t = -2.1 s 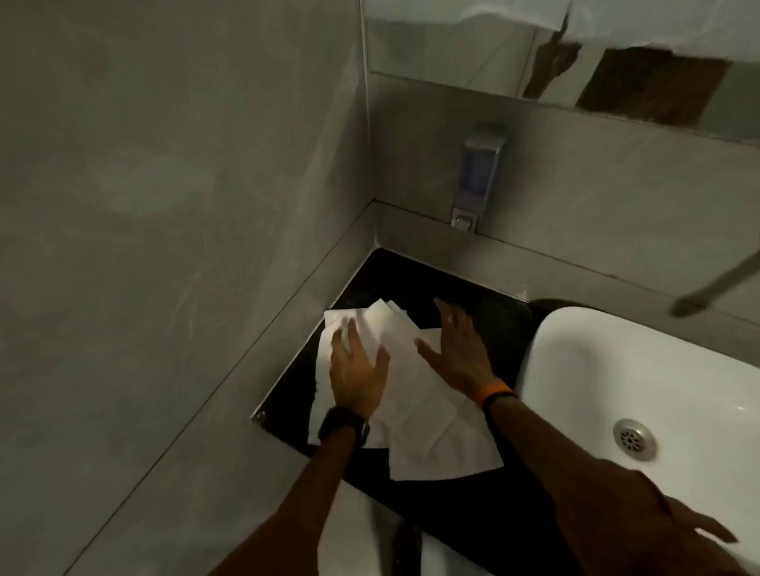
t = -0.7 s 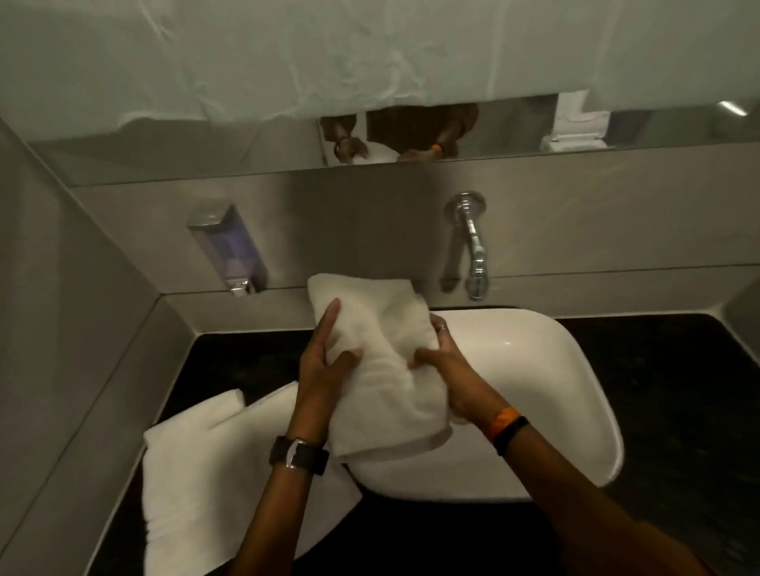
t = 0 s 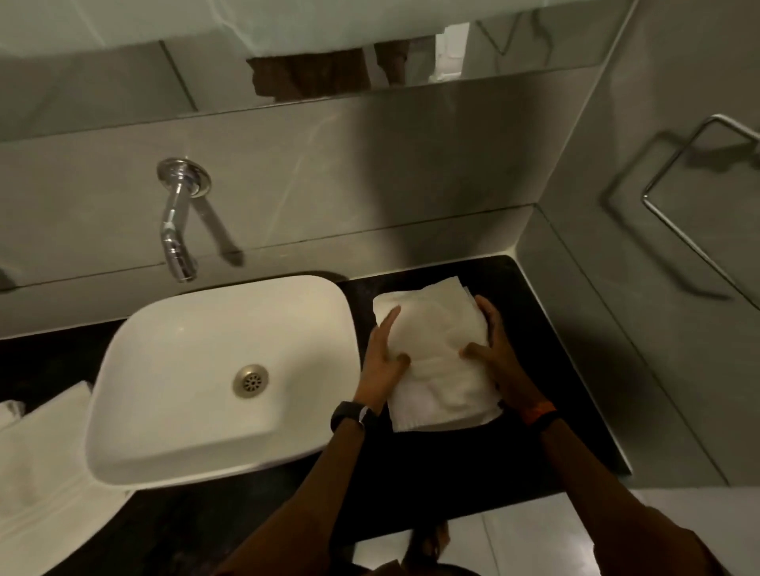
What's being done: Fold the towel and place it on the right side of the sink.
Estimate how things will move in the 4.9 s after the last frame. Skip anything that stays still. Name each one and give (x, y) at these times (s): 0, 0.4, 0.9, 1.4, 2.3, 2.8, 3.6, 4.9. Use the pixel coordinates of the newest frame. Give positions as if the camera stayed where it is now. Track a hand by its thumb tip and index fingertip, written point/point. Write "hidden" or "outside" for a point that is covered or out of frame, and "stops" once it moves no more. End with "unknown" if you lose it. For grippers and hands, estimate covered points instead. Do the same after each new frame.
white hand towel: (437, 356) (442, 379) (440, 370) (438, 376) (442, 378) (439, 378) (460, 379) (529, 279)
left hand: (405, 365)/(398, 319) (432, 439)/(418, 396) (430, 454)/(434, 431) (419, 404)/(419, 391) (413, 401)/(419, 380) (418, 414)/(417, 383) (440, 373)/(433, 358) (479, 276)/(472, 252)
right hand: (457, 356)/(475, 308) (483, 413)/(489, 383) (482, 465)/(469, 428) (472, 397)/(464, 379) (474, 397)/(468, 374) (479, 408)/(467, 376) (488, 382)/(510, 371) (493, 275)/(499, 257)

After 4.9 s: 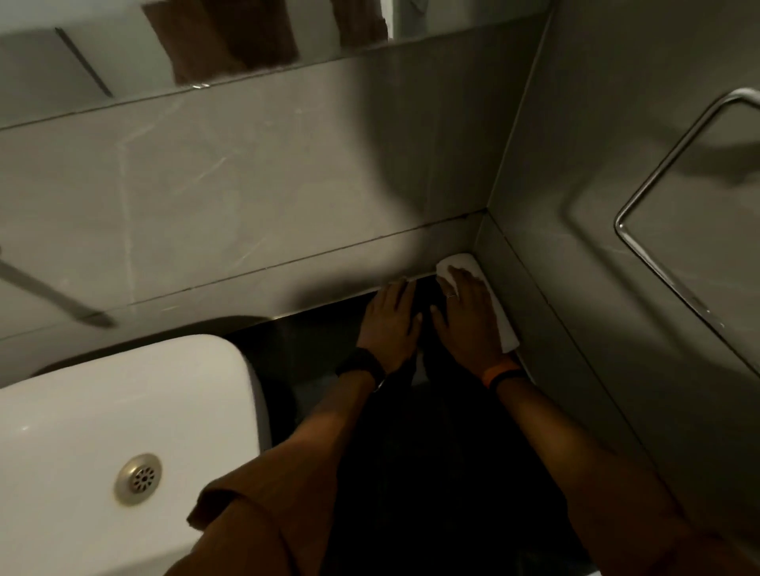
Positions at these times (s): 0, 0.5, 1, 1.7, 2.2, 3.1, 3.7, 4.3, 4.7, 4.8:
white hand towel: outside outside outside outside outside (346, 478) (347, 463) (345, 456) (346, 456) (353, 464)
left hand: (418, 312)/(408, 279) (56, 438)/(25, 386) outside outside outside (332, 563)/(319, 498) (302, 519)/(305, 484) (325, 504)/(331, 500) (310, 533)/(318, 499) (311, 526)/(319, 493)
right hand: (436, 307)/(444, 282) (86, 437)/(111, 366) outside outside outside (395, 550)/(391, 485) (409, 487)/(408, 454) (412, 524)/(381, 490) (406, 490)/(389, 461) (410, 482)/(395, 455)

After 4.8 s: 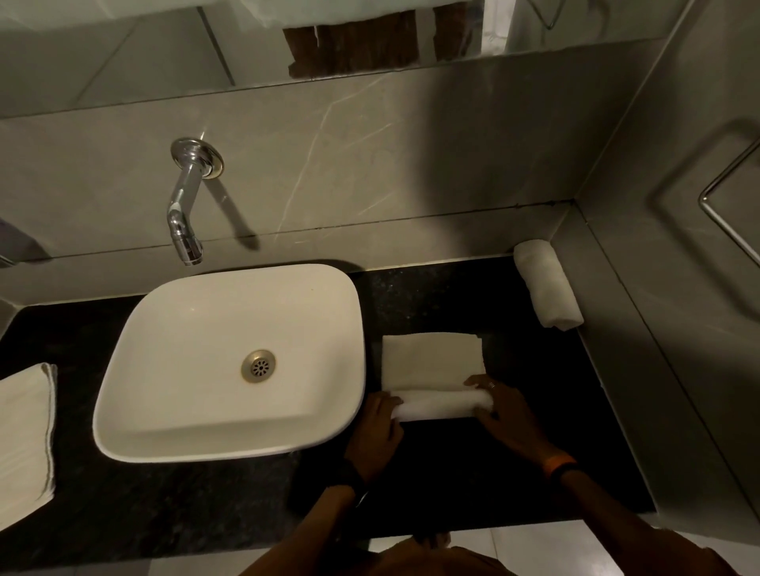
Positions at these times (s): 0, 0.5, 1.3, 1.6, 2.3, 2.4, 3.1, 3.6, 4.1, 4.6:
white hand towel: (436, 379) (435, 375) (445, 376) (455, 363) (507, 284) (510, 279) (513, 288) stops
white hand towel: (25, 443) (25, 443) (25, 443) (25, 443) (25, 443) (25, 443) (25, 443) (25, 443) (56, 444) (80, 424)
left hand: (393, 421)/(401, 400) (403, 389)/(405, 377) (414, 374)/(405, 361) (437, 369)/(437, 351) (501, 299)/(491, 279) (503, 294)/(495, 275) (386, 282)/(379, 245) (72, 348)/(57, 317) outside (5, 430)/outside
right hand: (476, 406)/(466, 384) (483, 403)/(473, 383) (481, 351)/(481, 348) (494, 355)/(510, 346) (514, 297)/(523, 286) (518, 290)/(527, 279) (403, 274)/(427, 244) (81, 345)/(108, 303) outside/(20, 409) (21, 417)/(15, 380)

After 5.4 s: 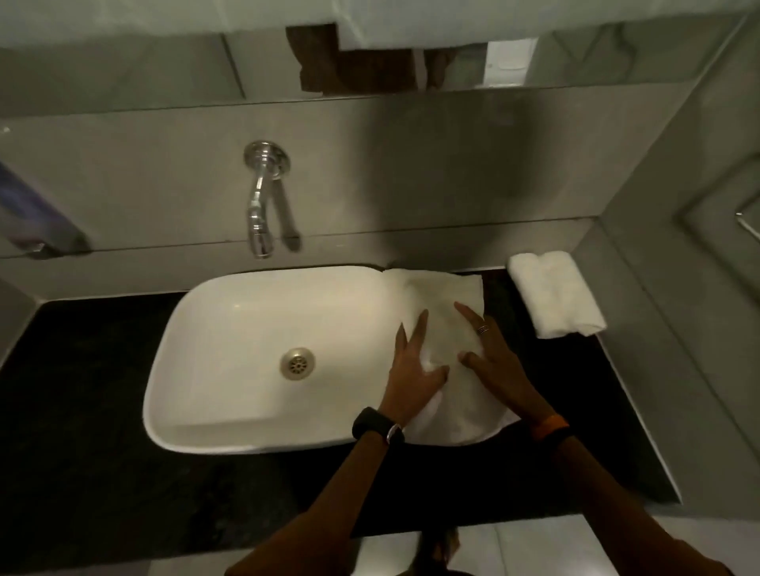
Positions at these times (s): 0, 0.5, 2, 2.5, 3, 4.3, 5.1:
white hand towel: (449, 354) (473, 392) (469, 363) (465, 360) (467, 374) (483, 385) (493, 311)
left hand: (450, 365)/(422, 312) (468, 449)/(454, 400) (454, 390)/(443, 374) (450, 404)/(453, 379) (448, 393)/(445, 386) (472, 385)/(466, 364) (499, 313)/(488, 296)
right hand: (462, 354)/(462, 305) (519, 434)/(511, 386) (524, 383)/(527, 368) (519, 402)/(506, 384) (518, 381)/(515, 367) (512, 356)/(507, 353) (512, 336)/(521, 312)

